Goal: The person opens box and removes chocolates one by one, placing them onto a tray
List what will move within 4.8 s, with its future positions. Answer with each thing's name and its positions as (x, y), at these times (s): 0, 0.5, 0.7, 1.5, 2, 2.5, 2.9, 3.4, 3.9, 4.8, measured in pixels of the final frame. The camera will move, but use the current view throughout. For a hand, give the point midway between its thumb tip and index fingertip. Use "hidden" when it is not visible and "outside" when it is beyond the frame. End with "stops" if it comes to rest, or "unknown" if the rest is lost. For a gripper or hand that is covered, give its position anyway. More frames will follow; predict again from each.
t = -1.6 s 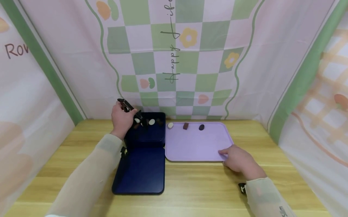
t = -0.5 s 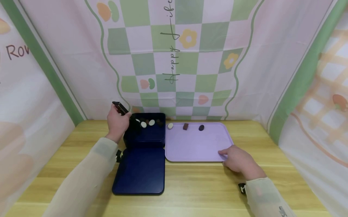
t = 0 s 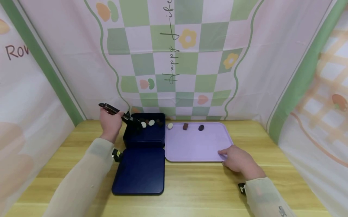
black tongs: (121, 115) (122, 115) (129, 114) (192, 116) (201, 118) (203, 117) (206, 119) (210, 121) (198, 108) (132, 108)
left hand: (125, 109) (123, 109) (130, 108) (195, 109) (205, 112) (208, 111) (211, 114) (213, 115) (200, 103) (135, 103)

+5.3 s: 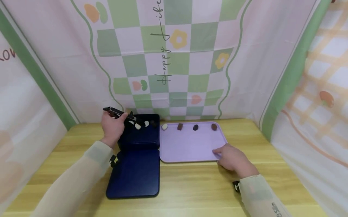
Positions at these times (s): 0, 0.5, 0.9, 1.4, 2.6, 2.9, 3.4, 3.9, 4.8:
black tongs: (123, 116) (124, 117) (123, 119) (118, 121) (155, 117) (161, 122) (164, 119) (165, 125) (130, 112)
oval white chocolate: (138, 126) (138, 126) (140, 130) (141, 131) (166, 132) (166, 136) stops
left hand: (129, 112) (129, 113) (126, 114) (120, 115) (161, 112) (169, 116) (172, 115) (172, 120) (137, 107)

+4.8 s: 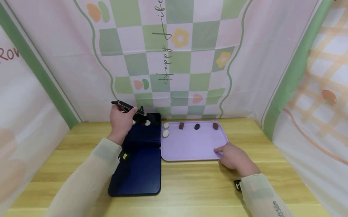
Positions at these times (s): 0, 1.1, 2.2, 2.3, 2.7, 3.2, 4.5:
black tongs: (132, 111) (142, 116) (126, 120) (126, 119) (136, 117) (158, 119) (169, 124)
heart-shaped dark chocolate: hidden hidden hidden hidden hidden (178, 128) (182, 135)
left hand: (138, 106) (149, 113) (128, 114) (128, 113) (136, 110) (162, 112) (175, 118)

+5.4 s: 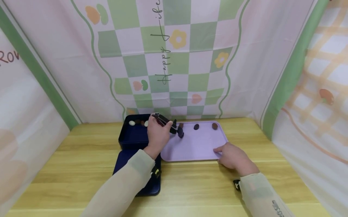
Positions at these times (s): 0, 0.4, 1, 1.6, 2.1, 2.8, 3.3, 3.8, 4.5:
black tongs: (169, 124) (146, 110) (134, 113) (135, 114) (137, 116) (134, 117) (132, 116) (154, 116) (178, 129)
oval white chocolate: (146, 124) (146, 124) (146, 124) (146, 124) (146, 124) (149, 127) (158, 119) (181, 122) (201, 138)
left hand: (174, 118) (150, 104) (140, 109) (141, 111) (145, 112) (139, 111) (132, 109) (153, 109) (180, 122)

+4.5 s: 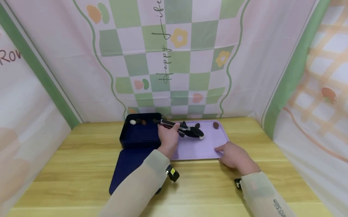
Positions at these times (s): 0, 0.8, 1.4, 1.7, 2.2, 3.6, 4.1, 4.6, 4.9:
black tongs: (179, 128) (183, 128) (183, 125) (172, 115) (139, 107) (138, 115) (133, 118) (127, 119) (128, 119)
left hand: (181, 121) (187, 122) (185, 119) (171, 109) (140, 101) (143, 113) (139, 114) (130, 114) (127, 114)

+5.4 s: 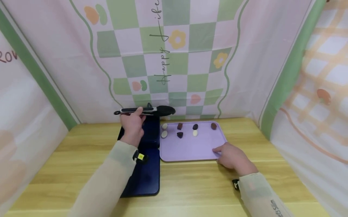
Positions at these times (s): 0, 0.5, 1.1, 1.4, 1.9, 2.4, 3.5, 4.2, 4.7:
black tongs: (145, 111) (178, 117) (191, 127) (191, 125) (192, 127) (196, 126) (193, 119) (132, 115) (132, 119)
round dark chocolate: (173, 112) (199, 124) (208, 134) (209, 134) (210, 134) (213, 133) stops
left hand: (145, 106) (182, 113) (198, 123) (196, 122) (197, 123) (200, 123) (194, 114) (135, 110) (137, 117)

